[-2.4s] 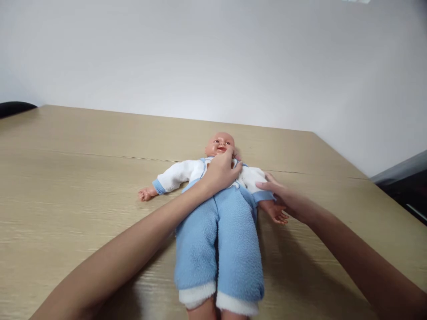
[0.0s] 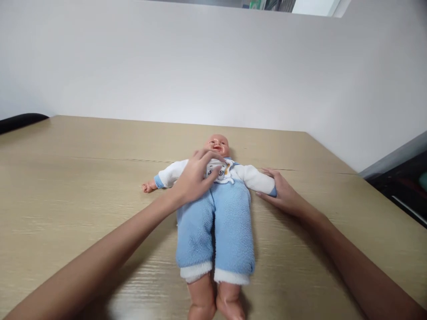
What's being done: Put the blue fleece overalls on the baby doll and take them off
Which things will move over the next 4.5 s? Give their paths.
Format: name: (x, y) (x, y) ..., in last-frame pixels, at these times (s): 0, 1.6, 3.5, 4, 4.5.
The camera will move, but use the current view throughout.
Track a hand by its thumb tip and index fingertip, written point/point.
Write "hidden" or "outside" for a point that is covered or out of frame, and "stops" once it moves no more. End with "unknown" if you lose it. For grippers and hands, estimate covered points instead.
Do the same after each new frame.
baby doll: (216, 185) (187, 166) hidden hidden hidden
blue fleece overalls: (216, 213) (178, 199) (160, 200) hidden hidden
right hand: (259, 193)/(263, 170) (204, 185)/(200, 181) (211, 187)/(208, 181) (239, 200)/(237, 196) (237, 201)/(237, 201)

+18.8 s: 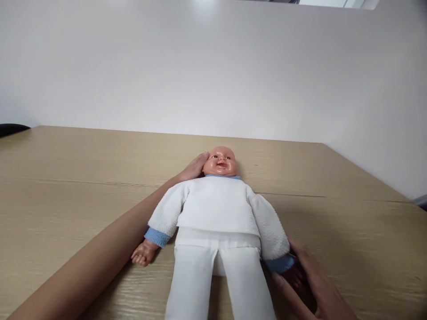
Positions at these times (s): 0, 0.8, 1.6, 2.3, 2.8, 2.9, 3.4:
left hand: (209, 152)/(215, 155) (168, 188)/(174, 182) unknown

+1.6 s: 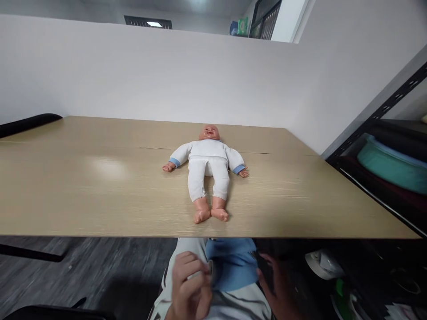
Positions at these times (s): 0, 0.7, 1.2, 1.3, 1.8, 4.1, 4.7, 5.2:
blue fleece overalls: (232, 263) (239, 274) (258, 245) (244, 231) (222, 167) (222, 153) (223, 150) (227, 143)
right hand: (261, 270)/(261, 259) (254, 274)/(249, 257) (299, 255)/(269, 206) (283, 240)/(263, 202) (253, 160)/(240, 114) (226, 160)/(219, 154) (232, 154)/(222, 147) unknown

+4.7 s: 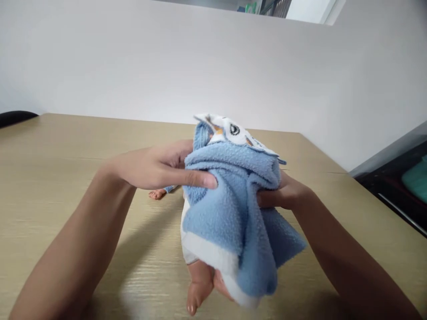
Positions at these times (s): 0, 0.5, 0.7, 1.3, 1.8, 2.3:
blue fleece overalls: (234, 200) (242, 190) (247, 198) (233, 279) (218, 252) (215, 245)
left hand: (211, 191)/(217, 178) (207, 185)/(210, 158) (205, 222)/(201, 198) outside/(224, 275) (205, 241)/(207, 241) (199, 242)/(199, 232)

